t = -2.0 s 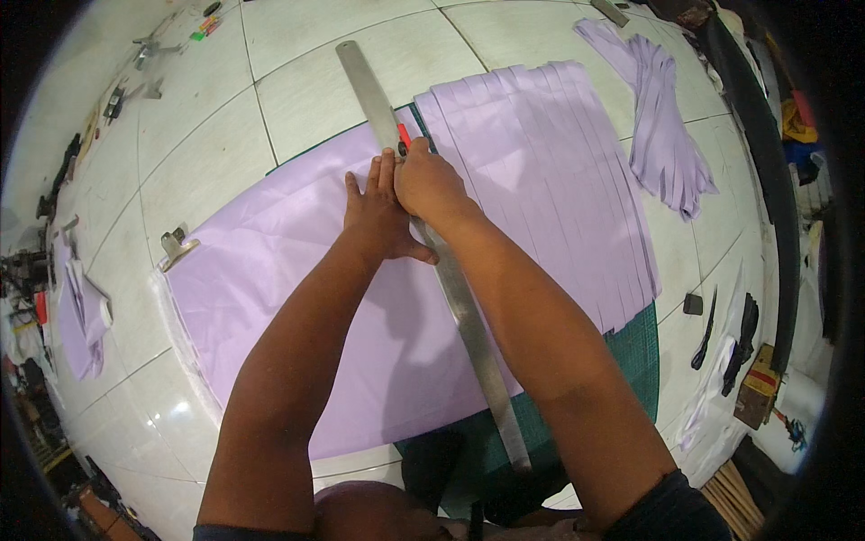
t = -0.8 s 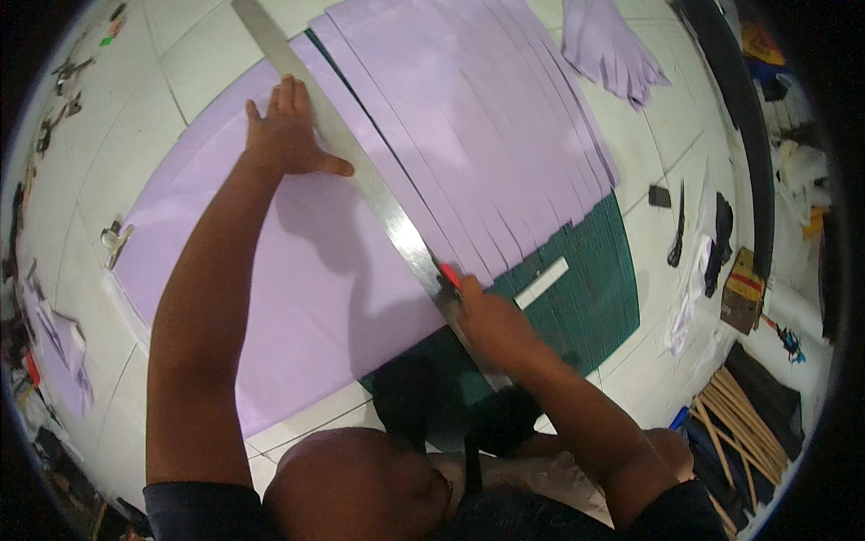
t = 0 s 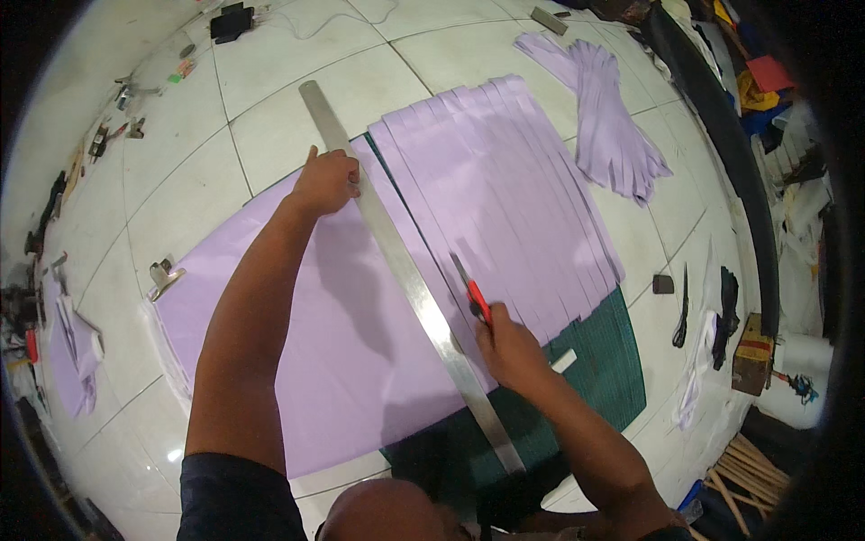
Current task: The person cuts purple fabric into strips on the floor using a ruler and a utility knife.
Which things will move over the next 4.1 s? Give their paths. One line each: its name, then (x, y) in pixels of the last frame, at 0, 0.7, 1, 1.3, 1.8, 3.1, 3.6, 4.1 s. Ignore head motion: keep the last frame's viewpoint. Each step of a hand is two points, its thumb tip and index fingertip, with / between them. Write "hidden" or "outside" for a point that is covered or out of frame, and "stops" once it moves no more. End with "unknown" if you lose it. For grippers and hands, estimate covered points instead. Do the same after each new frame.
red utility knife: (476, 295) (360, 167) (358, 165) (363, 168) (472, 380) (357, 169) (378, 201) (506, 430)
left hand: (354, 196)/(351, 173) (348, 202)/(333, 134) (344, 203)/(353, 138) (346, 200)/(358, 140) (335, 196)/(351, 141) (344, 201)/(346, 129) (344, 198)/(357, 140) (338, 193)/(352, 134)
right hand: (480, 326)/(492, 320) (358, 195)/(373, 189) (357, 195)/(374, 185) (374, 195)/(382, 189) (480, 404)/(491, 397) (357, 198)/(374, 191) (396, 227)/(400, 221) (517, 454)/(523, 447)

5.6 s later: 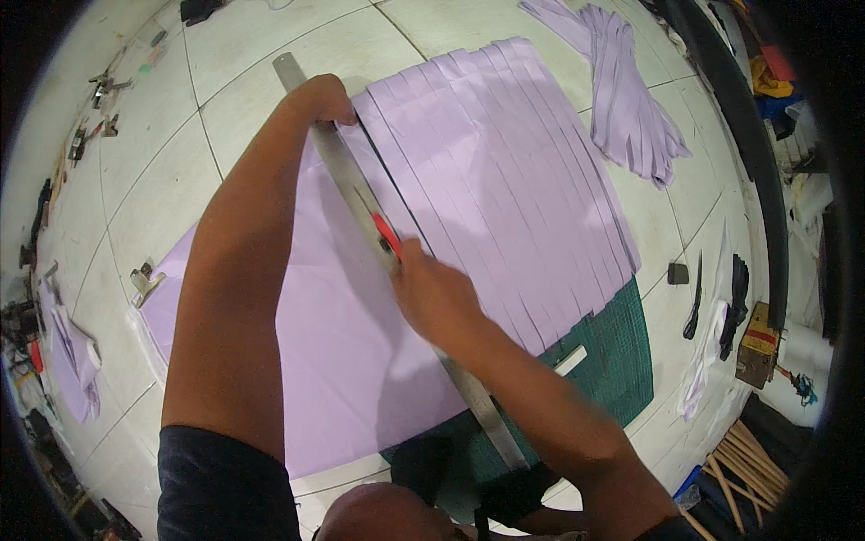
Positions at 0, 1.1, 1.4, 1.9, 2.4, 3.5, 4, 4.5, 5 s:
long steel ruler: (385, 260) (385, 260) (385, 260) (387, 266) (377, 256) (381, 267) (388, 322) (388, 322) (385, 331)
red utility knife: (387, 233) (396, 215) (463, 300) (512, 393) (490, 416) (481, 419) (596, 487) (624, 502) (622, 486)
purple fabric strip: (403, 226) (407, 212) (408, 231) (392, 254) (393, 248) (393, 248) hidden hidden hidden
left hand: (348, 124)/(331, 113) (357, 109)/(337, 101) (345, 111)/(333, 96) (346, 116)/(324, 86) (332, 225)/(319, 204) (334, 226)/(331, 188) (289, 213)/(295, 174) (262, 327)/(276, 297) (378, 343)/(397, 325)
right hand: (403, 270)/(410, 255) (410, 254)/(419, 241) (465, 331)/(475, 328) (501, 418)/(518, 409) (479, 441)/(502, 425) (471, 440)/(490, 421) (588, 503)/(581, 501) outside outside

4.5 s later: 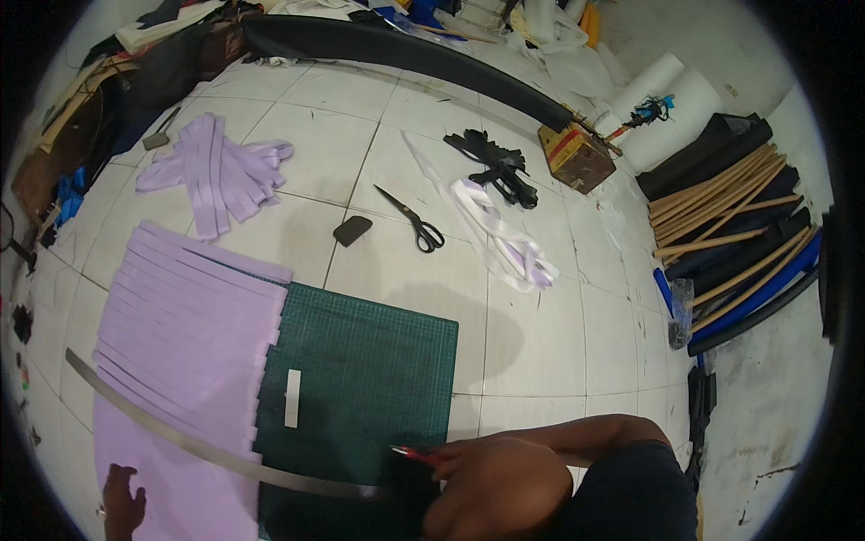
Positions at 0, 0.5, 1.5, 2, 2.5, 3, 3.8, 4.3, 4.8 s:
long steel ruler: (210, 453) (209, 458) (226, 440) (210, 432) (206, 430) (209, 427) (209, 433) (212, 438) (226, 436)
red utility knife: (422, 457) (415, 442) (420, 475) (414, 482) (441, 481) (445, 475) (425, 464) (431, 473) (473, 410)
left hand: (143, 489)/(135, 469) (197, 465)/(195, 448) (158, 431)/(144, 416) (160, 423)/(146, 416) (162, 421)/(138, 402) (163, 421)/(134, 397) (162, 425)/(130, 403) (156, 417)/(135, 405) (168, 412)/(142, 398)
right hand: (473, 536)/(449, 524) (472, 525)/(459, 520) outside outside outside (452, 537)/(450, 532) (473, 490)/(467, 488) (469, 474)/(464, 473) (477, 440)/(473, 426)

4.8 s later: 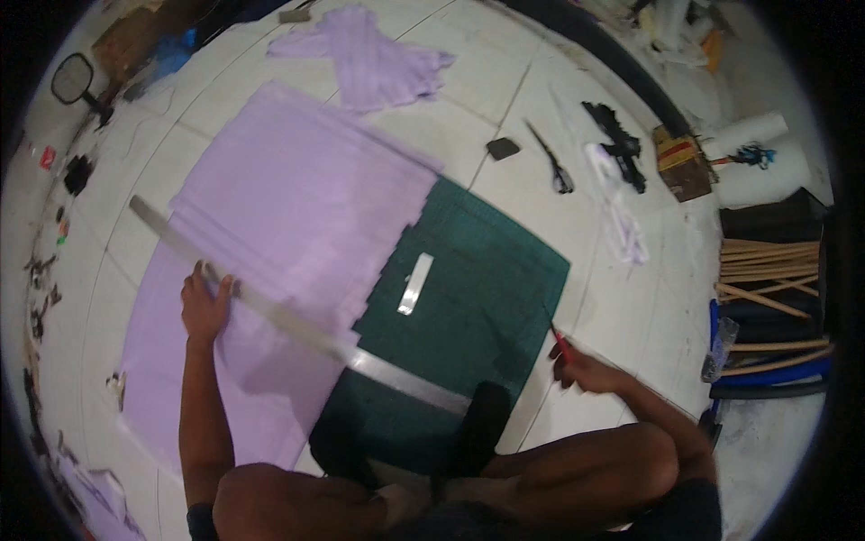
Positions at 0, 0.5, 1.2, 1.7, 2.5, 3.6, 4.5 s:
long steel ruler: (284, 319) (265, 321) (264, 322) (264, 323) (263, 323) (210, 291) hidden
red utility knife: (561, 344) (430, 247) (404, 280) (400, 282) (396, 282) (260, 169) (202, 168)
small white measuring strip: (415, 284) (407, 285) (366, 322) (364, 324) (362, 327) (206, 220) (167, 217)
left hand: (229, 281)/(199, 262) (236, 315)/(195, 268) (238, 314)/(192, 270) (238, 313)/(193, 269) (237, 315)/(193, 271) (179, 263)/(168, 252) unknown
right hand: (559, 373)/(553, 361) (414, 263)/(429, 262) (380, 300)/(388, 291) (375, 301)/(384, 291) (374, 304)/(383, 294) (238, 192)/(247, 190) (190, 193)/(199, 189)

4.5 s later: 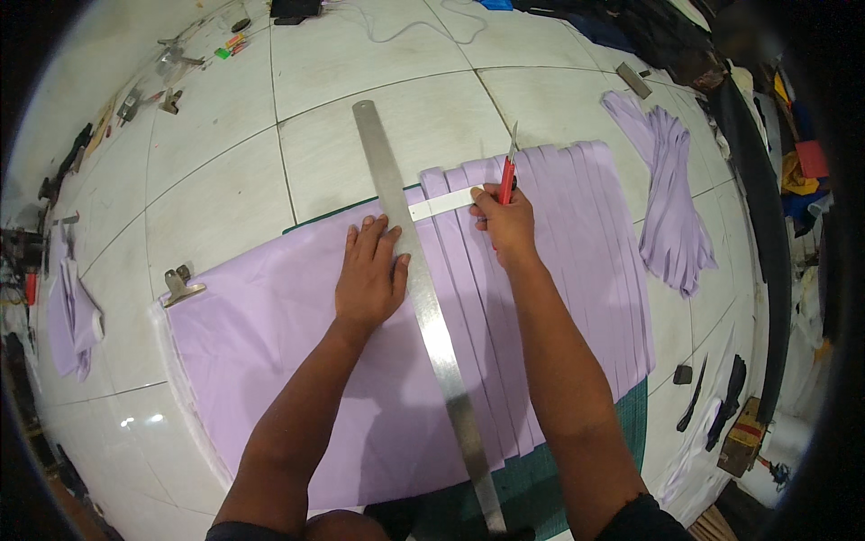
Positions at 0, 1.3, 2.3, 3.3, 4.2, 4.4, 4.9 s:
red utility knife: (508, 179) (579, 259) (611, 445) (415, 234) (425, 239) (447, 322) (498, 497)
small white measuring strip: (445, 203) (511, 312) (579, 484) (587, 490) stops
right hand: (475, 191)/(482, 191) (543, 263)/(539, 259) (597, 443)/(596, 447) (416, 273)/(431, 263) (428, 273)/(437, 260) (453, 361)/(459, 344) (500, 520)/(509, 515)

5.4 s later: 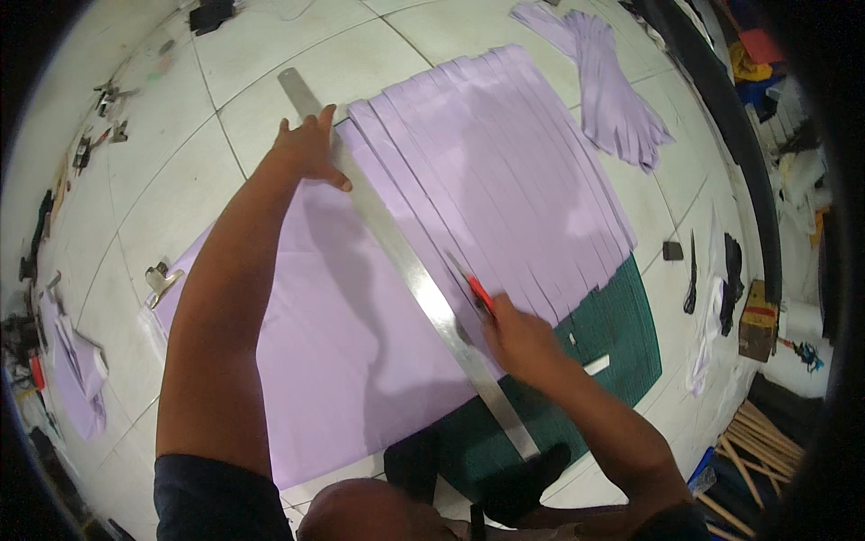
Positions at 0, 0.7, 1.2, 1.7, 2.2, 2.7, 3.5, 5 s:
red utility knife: (480, 292) (350, 144) (409, 230) (524, 411) (455, 234) (352, 144) (428, 265) (359, 167)
left hand: (341, 189)/(328, 105) (340, 189)/(345, 115) (336, 186)/(347, 119) (335, 185)/(345, 115) (347, 191)/(326, 122) (341, 180)/(333, 112) (330, 177)/(344, 118) (342, 184)/(337, 111)
right hand: (487, 323)/(498, 313) (354, 176)/(368, 162) (426, 267)/(432, 253) (536, 437)/(542, 432) (465, 271)/(476, 259) (351, 177)/(371, 166) (447, 299)/(451, 285) (368, 200)/(381, 193)

